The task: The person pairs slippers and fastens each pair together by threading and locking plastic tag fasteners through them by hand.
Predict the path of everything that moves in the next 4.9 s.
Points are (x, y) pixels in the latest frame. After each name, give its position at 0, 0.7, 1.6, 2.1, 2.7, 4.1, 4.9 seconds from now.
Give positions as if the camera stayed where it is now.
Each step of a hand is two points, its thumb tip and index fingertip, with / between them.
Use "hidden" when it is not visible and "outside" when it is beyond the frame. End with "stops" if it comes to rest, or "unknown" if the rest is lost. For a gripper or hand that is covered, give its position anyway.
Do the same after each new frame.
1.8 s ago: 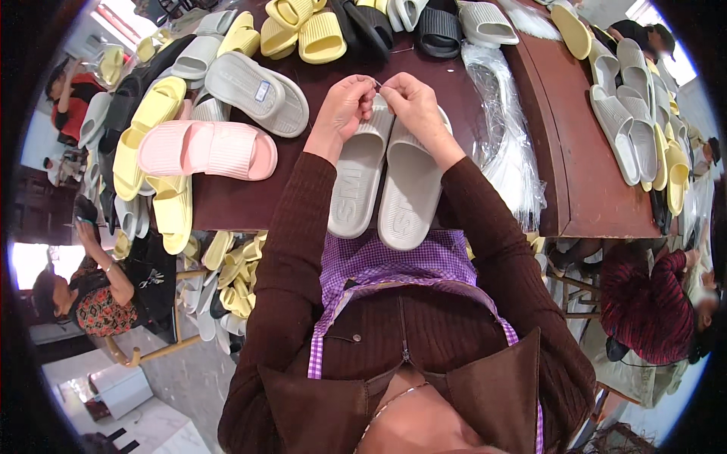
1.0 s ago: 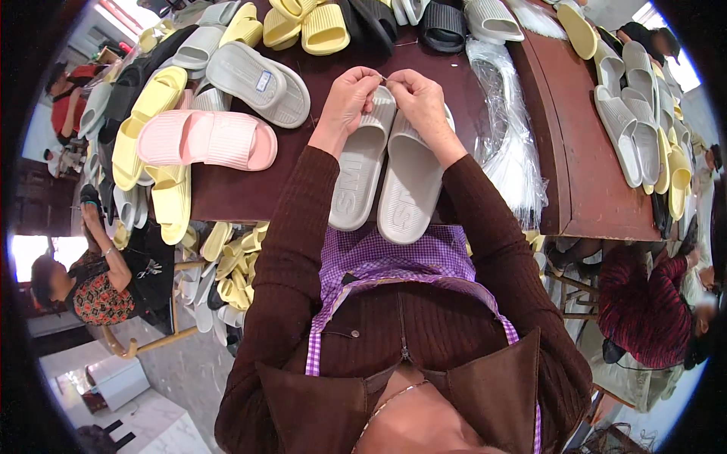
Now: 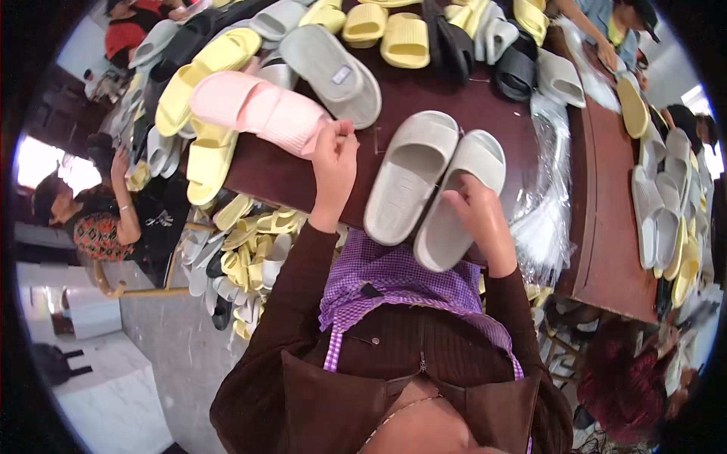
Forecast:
light gray slipper: (409, 176) (547, 159) (638, 204) stops
light gray slipper: (459, 200) (584, 122) (658, 255) stops
pink slipper: (233, 102) (233, 102) (394, 230) (398, 169) (385, 173) (416, 177) (416, 177)
pink slipper: (293, 123) (299, 123) (462, 174) (489, 166) (497, 207) (477, 202) (477, 202)
thin plastic tag fastener: hidden hidden hidden hidden hidden (508, 274) (393, 300)
left hand: (351, 135)/(350, 124) (264, 124)/(265, 125) (408, 186)/(414, 161) (360, 175)/(365, 156) (376, 97)/(384, 82) (495, 277)/(490, 278) (358, 297)/(351, 294)
right hand: (449, 190)/(460, 188) (595, 141)/(601, 139) (499, 155)/(496, 143) (537, 159)/(530, 152) (530, 144)/(529, 141) (531, 248)/(532, 234) (534, 241)/(548, 214)

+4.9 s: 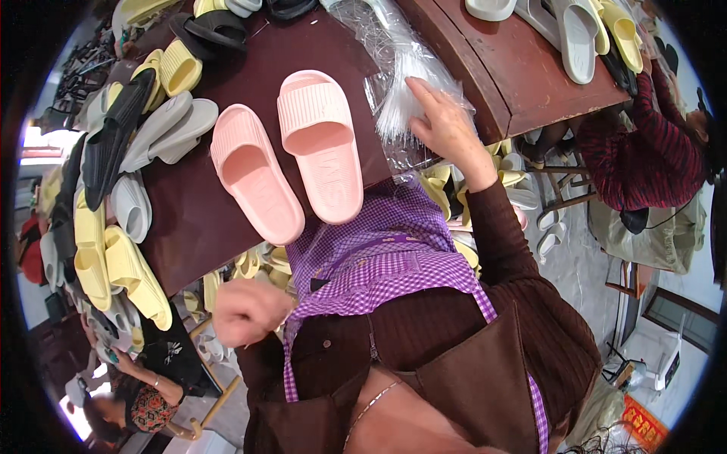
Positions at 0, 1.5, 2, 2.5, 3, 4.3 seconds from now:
thin plastic tag fastener: (298, 302) (394, 163) (384, 185) (337, 226) (343, 205) (292, 43)
left hand: (262, 326)/(261, 325) (363, 177)/(372, 162) (361, 206)/(367, 199) (316, 231)/(312, 226) (332, 240)/(325, 245) (284, 149)/(275, 154)
right hand: (421, 117)/(410, 83) (417, 135)/(410, 140) (420, 139)/(418, 150) (361, 206)/(366, 214) (362, 185)/(366, 194) (306, 54)/(312, 49)

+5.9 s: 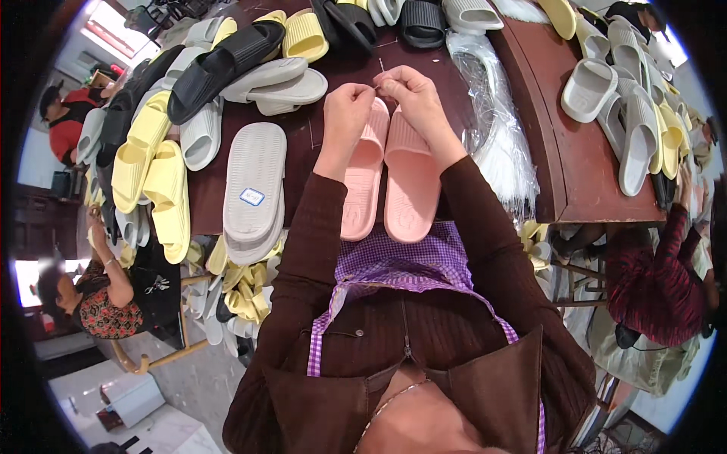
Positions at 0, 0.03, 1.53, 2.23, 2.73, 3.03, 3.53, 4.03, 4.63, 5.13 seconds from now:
pink slipper: (363, 170) (363, 170) (363, 170) (384, 154) (379, 154) (533, 43) (563, 44) stops
pink slipper: (411, 176) (411, 176) (411, 176) (432, 124) (426, 121) (552, 3) (618, 82) stops
gray slipper with label: (254, 182) (254, 182) (254, 182) (254, 182) (254, 182) (254, 182) (273, 173) (293, 128) (298, 129) (295, 163)
light gray slipper: (254, 246) (254, 246) (254, 246) (254, 246) (254, 246) (254, 246) (279, 228) (340, 169) (360, 164) (370, 197)
left hand: (371, 93)/(370, 92) (371, 92)/(370, 92) (366, 91)/(369, 89) (343, 141)/(344, 135) (336, 155)/(334, 142) (285, 234)/(276, 217) (251, 235)/(251, 218) (320, 212)/(314, 187) (259, 153)/(264, 147) (245, 155)/(257, 153)
right hand: (382, 85)/(376, 85) (384, 84)/(379, 82) (381, 92)/(379, 90) (392, 147)/(403, 144) (408, 126)/(418, 127) (549, 27)/(556, 25) (383, 144)/(371, 117) (385, 185)/(378, 153) (404, 181)/(397, 173) (412, 208)/(405, 195)

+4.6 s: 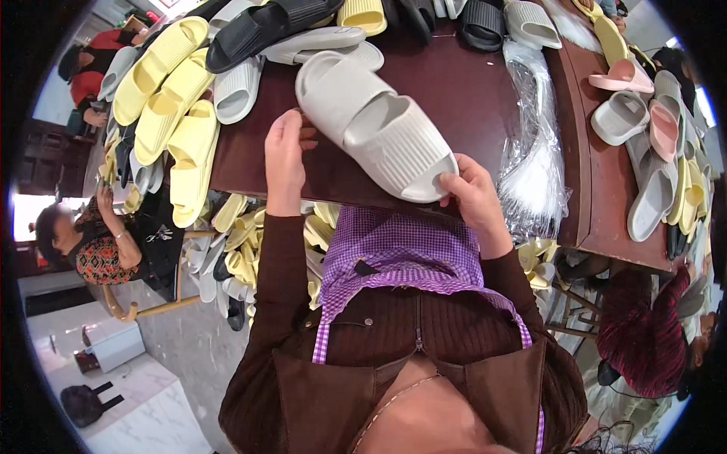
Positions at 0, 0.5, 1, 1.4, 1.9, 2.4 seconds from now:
gray slipper with label: (344, 99) (331, 133) (284, 153) (358, 136) (407, 119) (407, 119)
light gray slipper: (400, 148) (403, 183) (440, 186) (482, 170) (464, 152) (464, 152)
left hand: (297, 115)/(303, 111) (281, 116)/(293, 116) (216, 128)/(225, 123) (320, 66)/(321, 62) (465, 151)/(463, 139) (513, 209)/(502, 207)
right hand: (442, 174)/(435, 163) (445, 202)/(439, 188) (525, 212)/(519, 188) (531, 100)/(527, 84) (557, 161)/(559, 147) (537, 203)/(537, 195)

